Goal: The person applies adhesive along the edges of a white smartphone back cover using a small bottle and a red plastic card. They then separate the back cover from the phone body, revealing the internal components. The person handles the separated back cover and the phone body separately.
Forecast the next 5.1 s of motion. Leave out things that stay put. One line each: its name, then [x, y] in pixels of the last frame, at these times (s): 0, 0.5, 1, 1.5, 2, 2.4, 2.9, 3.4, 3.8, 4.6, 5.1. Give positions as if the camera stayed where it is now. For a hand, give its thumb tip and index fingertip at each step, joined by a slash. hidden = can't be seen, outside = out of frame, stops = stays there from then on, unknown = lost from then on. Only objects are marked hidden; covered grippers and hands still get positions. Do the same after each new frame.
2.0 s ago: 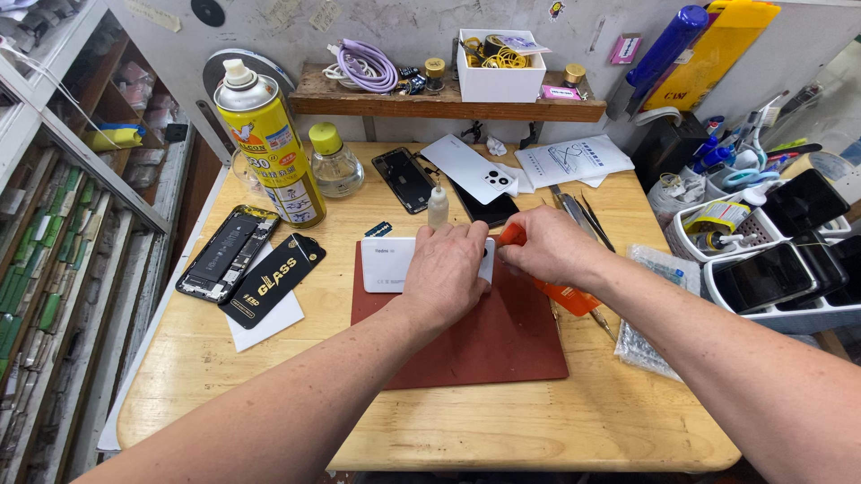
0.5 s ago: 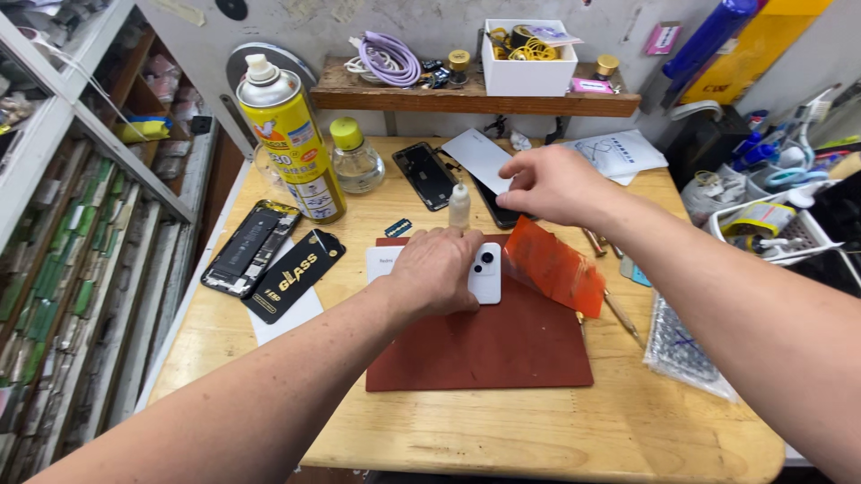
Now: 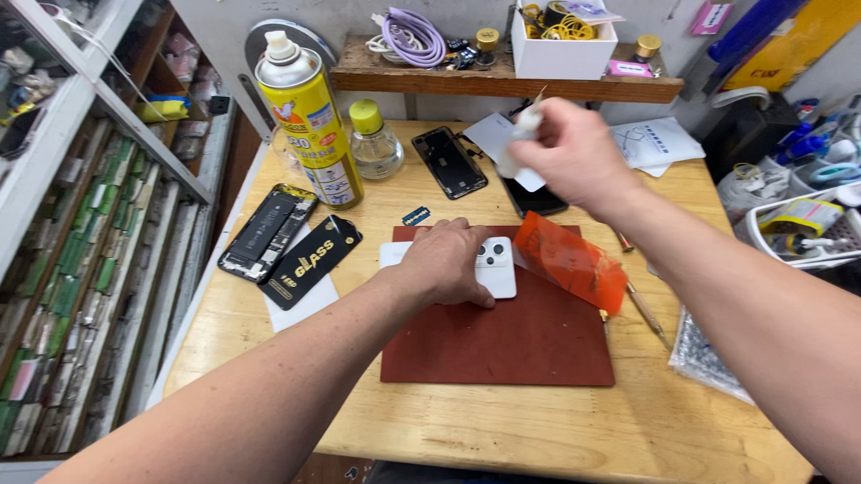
red-orange plastic card: [569, 263] [569, 263] [569, 263] [569, 263] [581, 246] [591, 257] [578, 274] [538, 240] [535, 243] [532, 254] [577, 303]
small translucent squeeze bottle: [522, 134] [549, 264] [548, 266] [596, 243] [691, 203] [696, 207] stops
left hand: [488, 309]/[482, 246] [485, 309]/[480, 246] [487, 310]/[482, 245] [487, 309]/[480, 246] [489, 278]/[488, 237] [488, 275]/[493, 234] [499, 284]/[494, 238] [499, 282]/[496, 237] [497, 281]/[496, 238] [501, 286]/[496, 238] [503, 290]/[495, 241]
right hand: [513, 150]/[516, 136] [550, 256]/[546, 266] [550, 257]/[546, 267] [603, 233]/[587, 222] [665, 217]/[704, 183] [552, 242]/[548, 219] [520, 251]/[520, 248] [523, 249]/[530, 249] [522, 252]/[527, 251] [518, 272]/[522, 265] [526, 274]/[523, 276]

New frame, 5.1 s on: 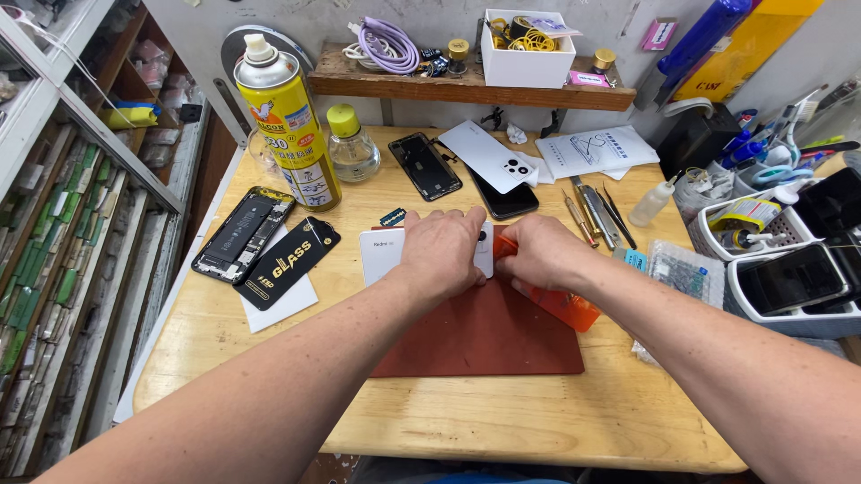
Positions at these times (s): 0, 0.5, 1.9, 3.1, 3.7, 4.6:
white smartphone: [428, 255] [426, 254] [463, 218] [464, 221] [465, 219] [463, 250]
red-orange plastic card: [548, 286] [545, 290] [556, 204] [545, 244] [550, 240] [532, 234]
small translucent squeeze bottle: [651, 203] [651, 203] [651, 203] [651, 203] [651, 203] [592, 187]
left hand: [481, 284]/[473, 237] [481, 284]/[473, 235] [477, 172]/[482, 153] [465, 198]/[489, 153] [474, 228]/[467, 213] [470, 247]/[473, 238]
right hand: [503, 268]/[500, 270] [496, 270]/[494, 275] [507, 177]/[517, 171] [502, 220]/[504, 222] [504, 212]/[505, 209] [580, 200]/[583, 182]

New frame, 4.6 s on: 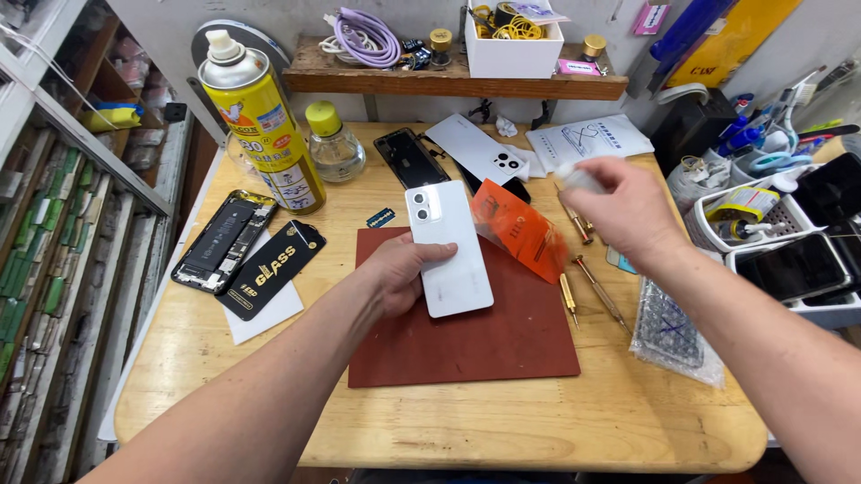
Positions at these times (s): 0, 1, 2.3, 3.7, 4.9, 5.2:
white smartphone: [449, 249] [441, 247] [442, 247] [463, 209] stops
red-orange plastic card: [519, 230] [513, 232] [516, 233] [553, 243] [543, 282] [541, 291]
small translucent squeeze bottle: [579, 180] [503, 222] [639, 176] stops
left hand: [456, 245]/[460, 235] [454, 236]/[454, 234] [451, 240]/[452, 234] [483, 235]/[467, 223] stops
right hand: [568, 193]/[570, 174] [498, 224]/[513, 227] [631, 184]/[662, 169] [504, 200]/[502, 198] [496, 249]/[488, 241] [491, 257]/[486, 248]

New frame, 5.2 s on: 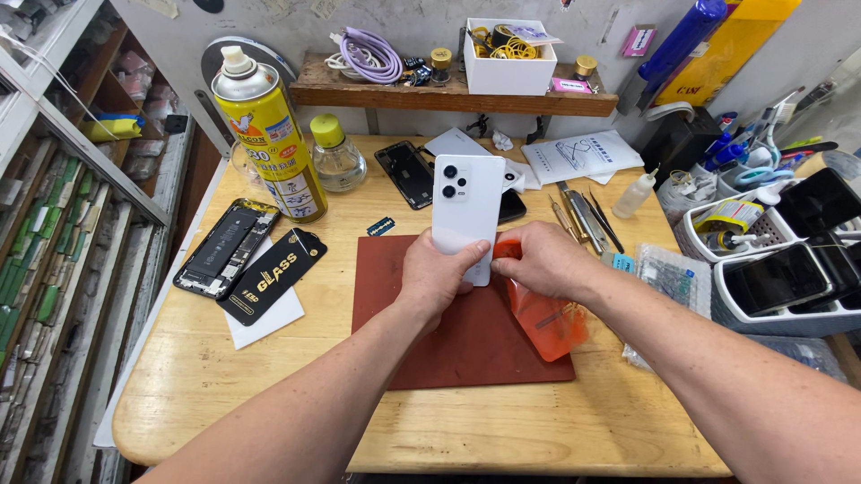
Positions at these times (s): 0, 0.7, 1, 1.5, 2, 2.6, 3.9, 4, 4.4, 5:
red-orange plastic card: [542, 302] [533, 307] [524, 311] [516, 315] [513, 315] [510, 312] [540, 308] [541, 310] [540, 315] [541, 318]
right hand: [494, 268]/[488, 260] [499, 261]/[499, 262] [502, 260]/[501, 262] [503, 260]/[504, 261] [504, 260]/[504, 261] [506, 260]/[505, 264] [503, 267]/[505, 263] [503, 268]/[503, 263] [500, 275]/[503, 272] [499, 280]/[502, 276]

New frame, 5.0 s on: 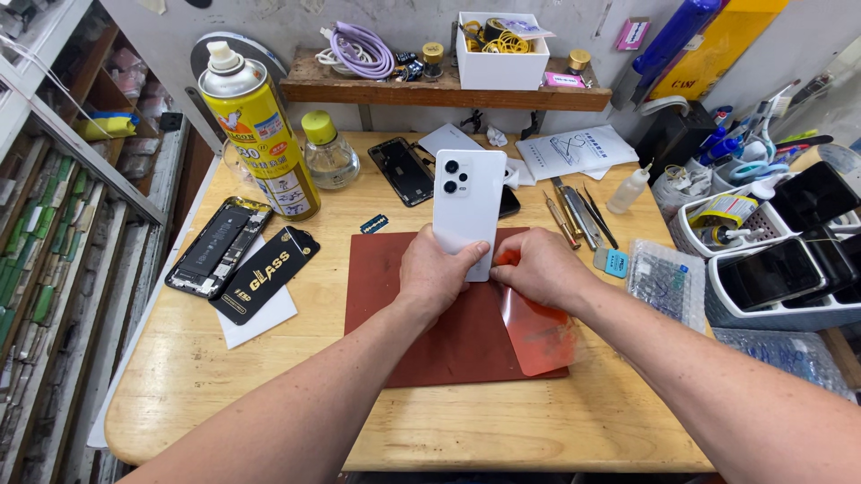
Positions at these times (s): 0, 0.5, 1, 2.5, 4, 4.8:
white smartphone: [467, 215] [449, 214] [453, 211] [453, 210] [461, 213] [461, 213]
red-orange plastic card: [535, 312] [529, 305] [538, 291] [539, 282] [539, 308] [539, 307]
small translucent squeeze bottle: [628, 190] [628, 190] [591, 189] [619, 187] [632, 189] [632, 189]
left hand: [484, 247]/[457, 239] [464, 241]/[450, 232] [467, 240]/[455, 228] [464, 234]/[458, 227] [472, 245]/[460, 231] [471, 244]/[458, 227]
right hand: [493, 275]/[496, 271] [633, 202]/[671, 172] [589, 197]/[592, 182] [610, 181]/[614, 168] [494, 265]/[497, 266] [488, 269]/[493, 270]

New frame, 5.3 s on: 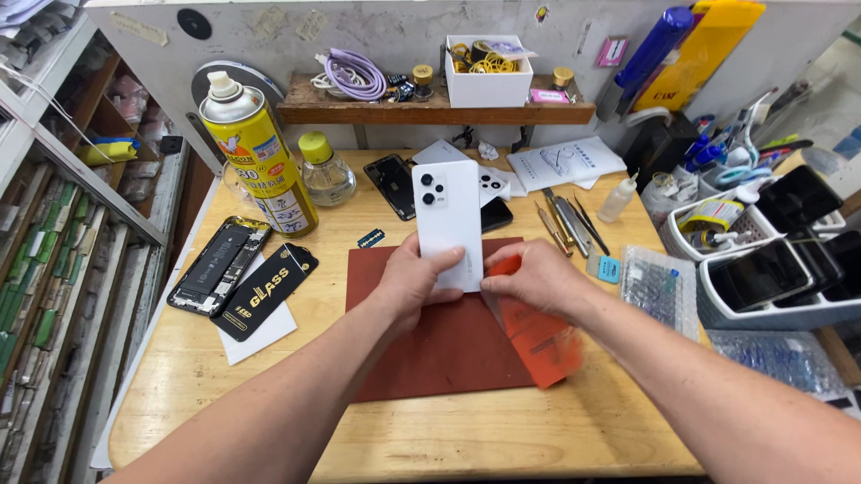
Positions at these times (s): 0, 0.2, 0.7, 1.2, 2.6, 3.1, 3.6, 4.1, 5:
white smartphone: [449, 227] [448, 225] [439, 250] [420, 263] stops
red-orange plastic card: [535, 323] [553, 303] [554, 282] [554, 259] [545, 276] [544, 280] [534, 288] stops
left hand: [459, 248]/[452, 236] [450, 241]/[452, 233] [409, 237]/[403, 232] [465, 267]/[463, 242] [474, 292]/[469, 245] [474, 296]/[469, 247] [475, 289]/[482, 231] [476, 291]/[473, 236] [477, 295]/[471, 240]
right hand: [484, 286]/[483, 274] [498, 278]/[495, 271] [510, 244]/[501, 233] [497, 245]/[489, 238] [494, 251]/[500, 247] [492, 256]/[500, 254] [496, 250]/[496, 250] [489, 250]/[494, 251] [487, 257]/[493, 257]

